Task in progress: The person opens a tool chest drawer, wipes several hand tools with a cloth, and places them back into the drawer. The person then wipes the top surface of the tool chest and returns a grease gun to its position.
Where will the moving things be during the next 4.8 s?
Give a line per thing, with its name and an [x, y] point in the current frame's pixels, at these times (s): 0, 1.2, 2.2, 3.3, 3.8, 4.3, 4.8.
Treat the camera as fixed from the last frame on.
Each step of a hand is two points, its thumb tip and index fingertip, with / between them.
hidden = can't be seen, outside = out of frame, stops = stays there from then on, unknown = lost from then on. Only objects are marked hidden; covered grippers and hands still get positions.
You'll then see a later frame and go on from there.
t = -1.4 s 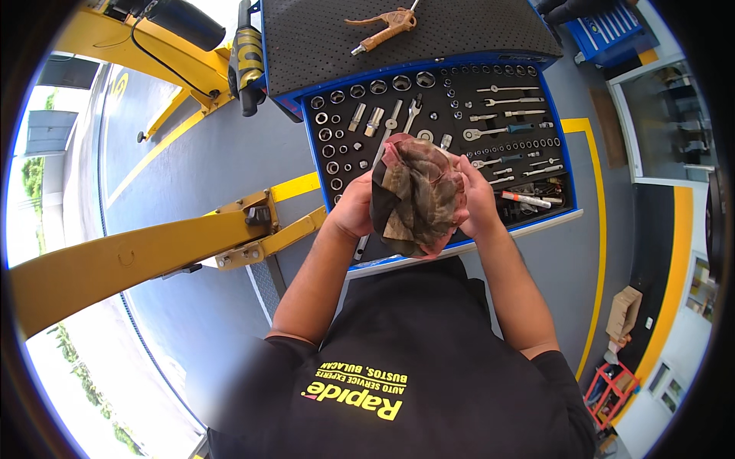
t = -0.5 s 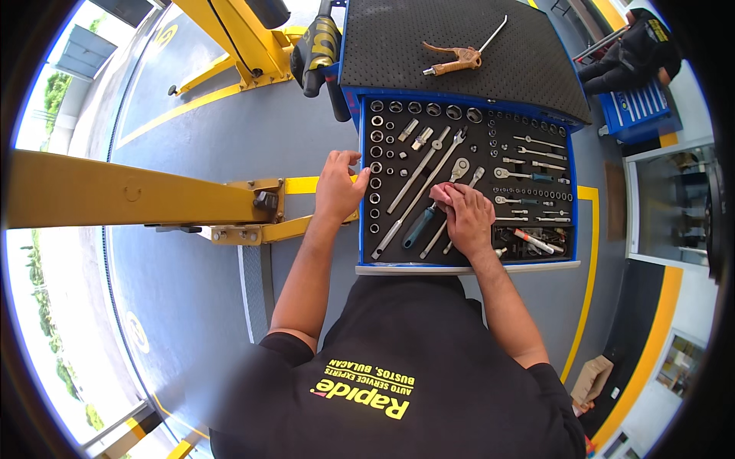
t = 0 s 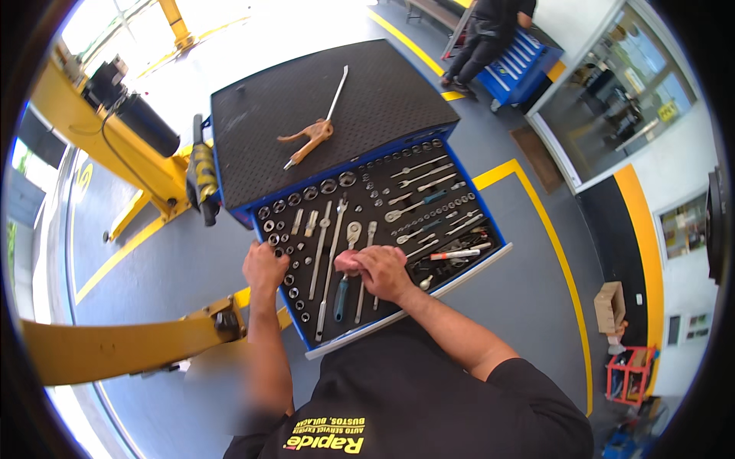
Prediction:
stained pink cloth rag: [354, 260] [386, 256] [400, 263] [394, 288] [393, 278] [372, 271] [405, 257]
chrome socket: [278, 252] [381, 231] hidden hidden hidden [348, 257] [294, 263]
left hand: [283, 255]/[272, 250] [346, 252]/[349, 242] [383, 250]/[386, 229] [386, 272]/[384, 259] [377, 262]/[368, 248] [353, 258]/[353, 243] [301, 268]/[297, 244]
right hand: [363, 269]/[358, 257] [392, 223]/[376, 222] [401, 217]/[389, 221] [395, 247]/[384, 248] [394, 235]/[376, 241] [373, 243]/[362, 245] [410, 233]/[401, 229]

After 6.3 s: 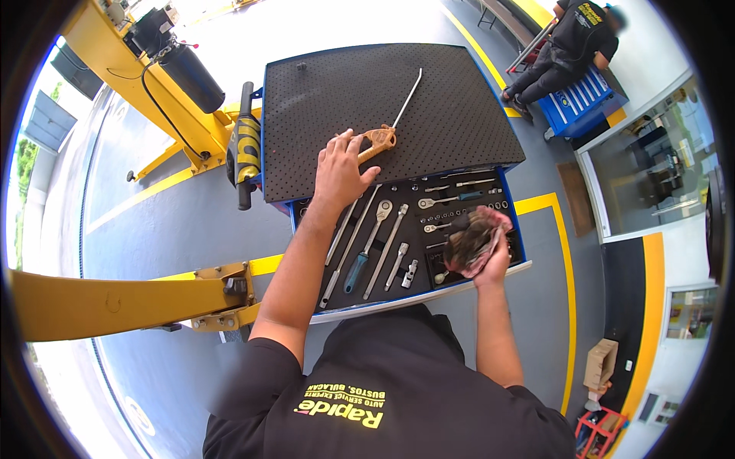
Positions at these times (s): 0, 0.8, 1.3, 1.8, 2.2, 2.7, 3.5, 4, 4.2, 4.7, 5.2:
stained pink cloth rag: [474, 241] [400, 153] [436, 144] [476, 49] [451, 96] [497, 86] [389, 87] [373, 65] [379, 60] [374, 63] [338, 78]
orange air blow gun with long metal nozzle: [378, 140] [313, 145] [317, 144] [329, 145] [329, 145] [334, 142] [329, 142] stops
black perforated rubber mat: [385, 112] [385, 112] [400, 125] [391, 120] [387, 124] [388, 127] [383, 139] stops
left hand: [373, 167]/[358, 137] [317, 173]/[294, 155] [324, 176]/[299, 158] [333, 175]/[308, 156] [333, 177]/[307, 157] [336, 176]/[311, 155] stops
right hand: [503, 224]/[488, 210] [376, 159]/[377, 172] [404, 157]/[413, 158] [485, 42]/[492, 48] [448, 100]/[452, 96] [493, 78]/[498, 82] [380, 90]/[381, 87] [377, 62]/[380, 60] [374, 55]/[380, 55] [371, 54]/[375, 60] [333, 66]/[342, 69]

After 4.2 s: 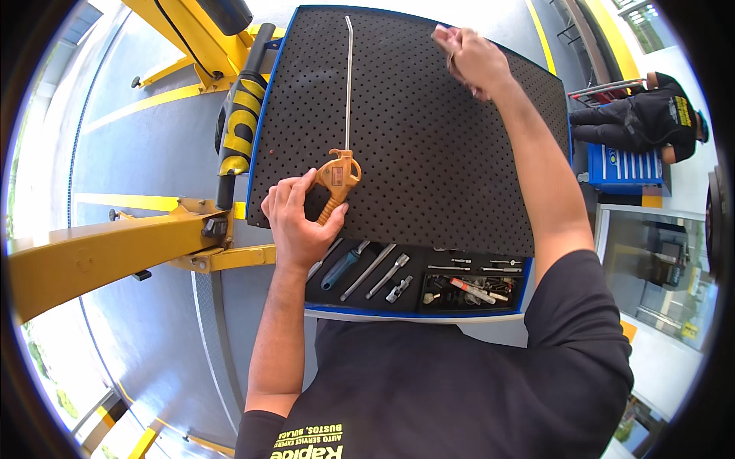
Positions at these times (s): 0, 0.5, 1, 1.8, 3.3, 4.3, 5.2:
stained pink cloth rag: [452, 52] [444, 56] [390, 54] [406, 88] [455, 163] [511, 118] [537, 199]
right hand: [449, 44]/[456, 45] [446, 44]/[447, 51] [390, 39]/[401, 44] [417, 70]/[424, 64] [471, 152]/[477, 149] [520, 110]/[523, 117] [553, 189]/[554, 187]

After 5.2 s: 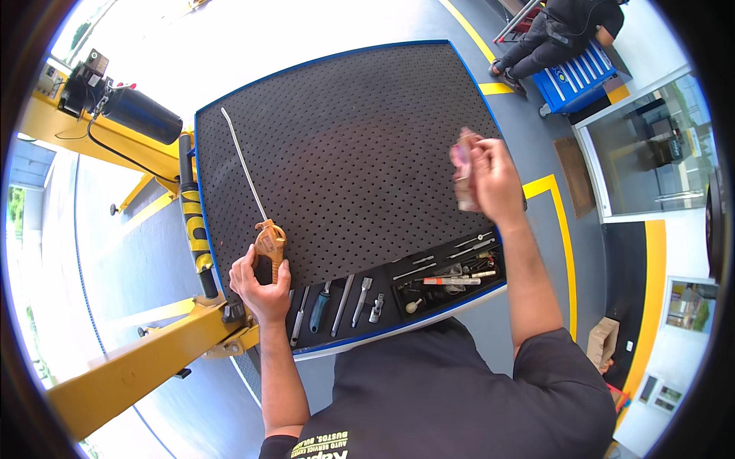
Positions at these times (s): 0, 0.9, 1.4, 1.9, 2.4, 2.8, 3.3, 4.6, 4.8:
stained pink cloth rag: [465, 170] [411, 218] [319, 236] [273, 139] [243, 131] [224, 159] [244, 256] [250, 201] [241, 278]
orange air blow gun with long metal nozzle: [270, 241] [275, 242] [220, 270] [234, 273] [239, 273] [238, 273] [227, 278] [192, 340] [203, 323]
left hand: [283, 265]/[255, 248] [287, 265]/[259, 248] [243, 287]/[209, 279] [254, 288]/[231, 279] [253, 292]/[233, 280] [255, 291]/[235, 281] [241, 295]/[230, 281] [203, 363]/[199, 329] [216, 349]/[208, 320]
right hand: [475, 152]/[477, 148] [410, 197]/[422, 193] [318, 208]/[329, 201] [259, 126]/[276, 123] [230, 123]/[244, 116] [211, 149]/[224, 140] [231, 240]/[240, 230] [232, 196]/[253, 194] [236, 267]/[247, 259]

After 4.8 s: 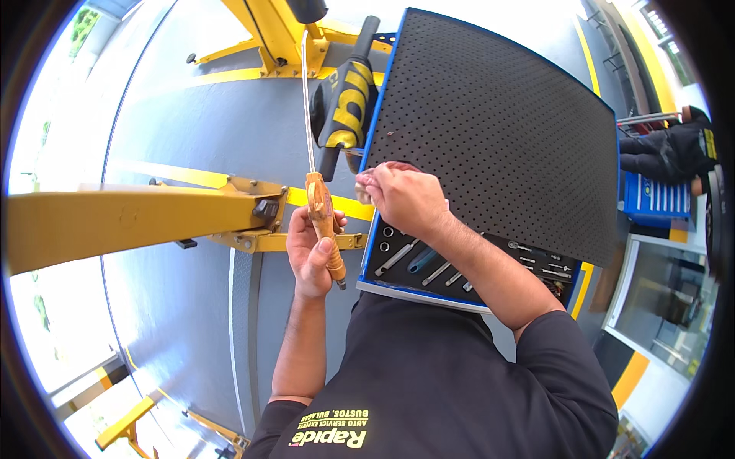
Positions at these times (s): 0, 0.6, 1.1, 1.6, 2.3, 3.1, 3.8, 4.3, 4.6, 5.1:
stained pink cloth rag: [374, 179] [508, 134] [462, 101] [545, 183] [485, 166] [478, 94] [476, 91] [482, 152] [478, 58] [494, 161]
orange air blow gun with long metal nozzle: [319, 202] [379, 159] [372, 155] [371, 149] [433, 156] [439, 160] stops
left hand: [326, 241]/[321, 203] [383, 191]/[380, 164] [376, 185]/[377, 165] [371, 176]/[376, 160] [430, 184]/[415, 160] [433, 179]/[420, 159] [432, 180]/[418, 160] [432, 181]/[420, 162] [435, 188]/[420, 164] [433, 181]/[419, 160]
right hand: [380, 166]/[393, 165] [509, 111]/[518, 121] [472, 92]/[480, 105] [568, 151]/[557, 138] [492, 175]/[490, 157] [488, 99]/[490, 89] [482, 85]/[490, 83] [483, 149]/[495, 139] [482, 52]/[492, 47] [498, 159]/[509, 145]

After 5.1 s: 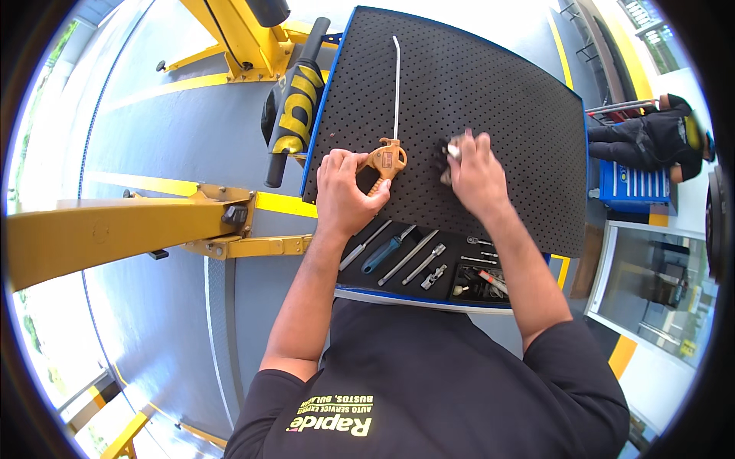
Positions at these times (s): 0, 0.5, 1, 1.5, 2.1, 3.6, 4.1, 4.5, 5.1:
stained pink cloth rag: [449, 158] [460, 81] [471, 166] [487, 104] [471, 177] [495, 154] [493, 79] [502, 217] [513, 65]
orange air blow gun with long metal nozzle: [388, 161] [389, 167] [389, 159] [384, 167] [385, 159] [380, 165] [370, 163] [373, 157] [372, 164]
left hand: [382, 182]/[366, 162] [380, 192]/[366, 169] [382, 182]/[367, 161] [379, 193]/[364, 166] [380, 181]/[364, 162] [374, 188]/[360, 167] [367, 186]/[353, 165] [365, 180]/[353, 159] [367, 187]/[353, 165]
right hand: [453, 157]/[464, 141] [461, 71]/[471, 64] [472, 165]/[483, 152] [491, 97]/[501, 95] [472, 179]/[483, 172] [500, 147]/[509, 145] [501, 81]/[509, 76] [496, 218]/[504, 215] [518, 63]/[524, 61]

